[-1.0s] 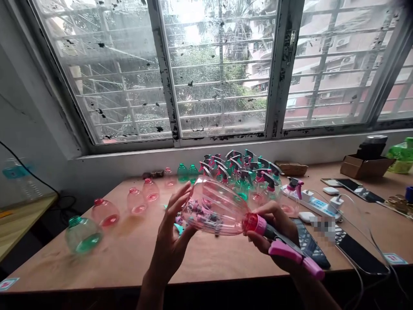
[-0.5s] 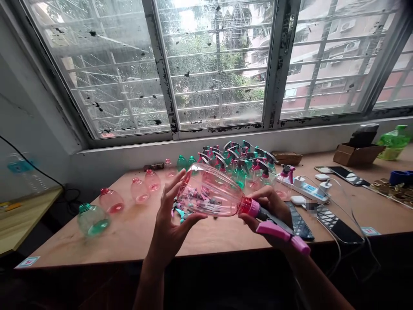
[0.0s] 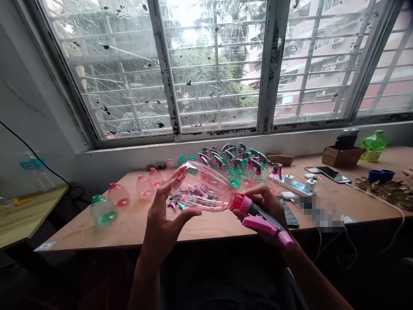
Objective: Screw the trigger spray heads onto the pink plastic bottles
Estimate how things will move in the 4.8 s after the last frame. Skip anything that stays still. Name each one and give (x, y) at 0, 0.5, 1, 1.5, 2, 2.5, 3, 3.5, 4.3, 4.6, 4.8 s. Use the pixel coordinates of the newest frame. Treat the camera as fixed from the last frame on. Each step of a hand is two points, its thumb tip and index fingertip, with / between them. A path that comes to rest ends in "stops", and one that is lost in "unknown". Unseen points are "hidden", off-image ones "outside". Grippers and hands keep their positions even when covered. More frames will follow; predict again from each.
pink plastic bottle: (204, 188) (204, 183) (204, 177) (202, 185) (200, 187) (203, 177) (205, 180) (203, 189) (206, 174) (209, 174) (207, 181)
pink and grey trigger spray head: (266, 220) (255, 203) (242, 194) (256, 210) (258, 215) (245, 193) (254, 198) (265, 213) (244, 186) (250, 185) (256, 199)
left hand: (200, 207)/(182, 177) (197, 198)/(185, 176) (197, 187)/(188, 168) (202, 202)/(185, 174) (197, 209)/(178, 177) (198, 192)/(185, 169) (197, 198)/(186, 175) (193, 217)/(178, 180) (198, 180)/(192, 170) (201, 190)/(191, 169) (201, 195)/(187, 176)
right hand: (232, 217)/(244, 199) (227, 202)/(236, 190) (223, 195)/(229, 185) (231, 218)/(237, 199) (228, 222)/(239, 198) (223, 196)/(231, 184) (227, 202)/(236, 188) (232, 217)/(242, 199) (224, 190)/(230, 179) (228, 187)/(235, 180) (231, 206)/(238, 188)

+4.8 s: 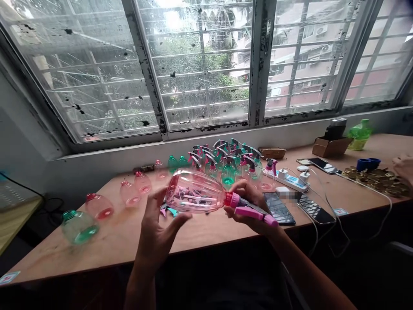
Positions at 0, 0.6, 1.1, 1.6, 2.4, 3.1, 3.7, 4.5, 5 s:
pink plastic bottle: (196, 191) (194, 196) (194, 192) (194, 191) (192, 193) (197, 186) (184, 207) (167, 230) (216, 197)
pink and grey trigger spray head: (253, 210) (263, 224) (246, 211) (249, 213) (252, 205) (237, 182) (223, 221) (231, 233) (233, 175)
left hand: (189, 209)/(172, 186) (182, 226)/(169, 193) (181, 199)/(172, 184) (183, 208)/(171, 184) (183, 220)/(164, 193) (189, 193)/(177, 176) (166, 185)/(168, 182) (146, 233)/(142, 223) (224, 209)/(213, 179)
right hand: (225, 220)/(232, 197) (228, 232)/(241, 208) (216, 207)/(226, 192) (220, 215)/(228, 198) (229, 222)/(233, 211) (224, 173)/(220, 194) (208, 220)/(204, 207) (204, 260)/(207, 236) (227, 179)/(234, 170)

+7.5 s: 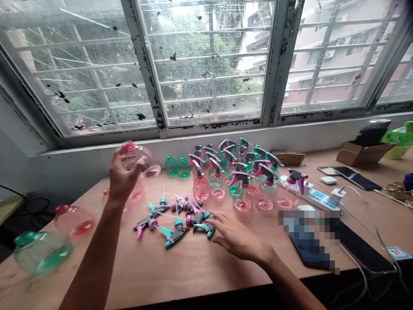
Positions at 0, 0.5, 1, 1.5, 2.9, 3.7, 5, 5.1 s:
pink plastic bottle: (137, 159) (147, 204) outside (160, 283) outside (203, 265) (173, 277) (174, 270)
pink and grey trigger spray head: hidden hidden (194, 219) (282, 237) outside (303, 289) (271, 293) (272, 295)
right hand: (215, 238)/(205, 223) (190, 231)/(186, 222) (189, 230)/(189, 221) (284, 217)/(256, 219) outside (260, 289)/(271, 269) (243, 296)/(243, 280) (243, 301)/(242, 283)

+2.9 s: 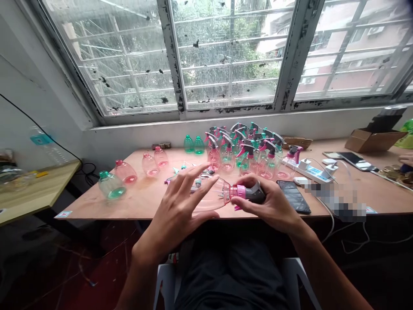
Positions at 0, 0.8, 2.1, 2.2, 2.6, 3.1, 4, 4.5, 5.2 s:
pink plastic bottle: (205, 195) (216, 169) (201, 172) (202, 170) (206, 170) (208, 173) (212, 179) (213, 183) (214, 188)
pink and grey trigger spray head: (250, 195) (266, 173) (250, 179) (251, 179) (256, 184) (263, 185) (281, 193) (287, 196) (289, 202)
left hand: (215, 208)/(220, 178) (200, 189)/(190, 151) (199, 189)/(180, 145) (195, 185)/(178, 146) (207, 194)/(188, 146) (213, 198)/(195, 149) (210, 197)/(186, 148) (213, 207)/(186, 149) (215, 210)/(189, 152)
right hand: (232, 201)/(235, 190) (246, 180)/(251, 165) (236, 185)/(237, 171) (236, 187)/(236, 172) (238, 191)/(241, 175) (240, 193)/(248, 179) (249, 203)/(258, 185) (253, 206)/(262, 190) (256, 210)/(264, 194)

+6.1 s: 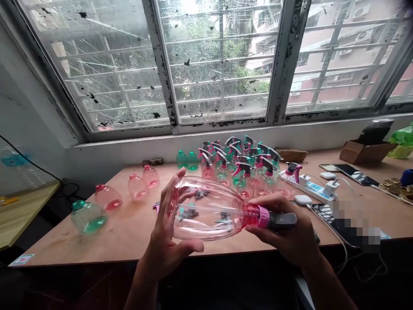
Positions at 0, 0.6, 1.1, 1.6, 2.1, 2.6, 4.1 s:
pink plastic bottle: (209, 208) (212, 211) (220, 252) (220, 252) (208, 215) (203, 207) (206, 247)
pink and grey trigger spray head: (276, 220) (286, 226) (340, 286) (333, 278) (280, 232) (274, 231) (308, 280)
left hand: (202, 248)/(177, 179) (206, 248)/(195, 188) (215, 287)/(183, 212) outside/(184, 212) (204, 252)/(180, 191) (195, 231)/(174, 195) (205, 295)/(168, 210)
right hand: (243, 227)/(252, 210) (251, 234)/(261, 217) (282, 288)/(299, 270) (280, 280)/(294, 261) (249, 243)/(255, 224) (243, 240)/(250, 224) (267, 285)/(274, 264)

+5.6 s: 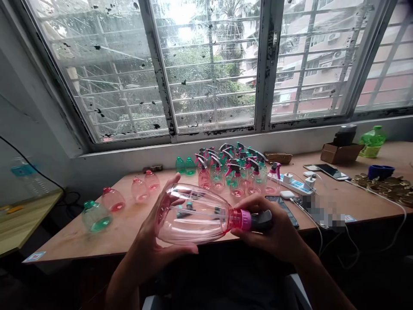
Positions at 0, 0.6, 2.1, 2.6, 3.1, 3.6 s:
pink plastic bottle: (195, 214) (193, 226) (193, 209) (196, 215) (198, 215) (199, 205)
pink and grey trigger spray head: (256, 221) (261, 224) (257, 215) (266, 218) (266, 217) (254, 202)
left hand: (196, 247)/(175, 184) (188, 251)/(154, 191) (192, 234)/(165, 181) (192, 247)/(164, 185) (196, 245)/(162, 185) (195, 224)/(170, 178)
right hand: (231, 235)/(237, 216) (234, 243)/(239, 222) (230, 232)/(236, 212) (238, 235)/(245, 215) (238, 233)/(243, 214) (234, 218)/(237, 201)

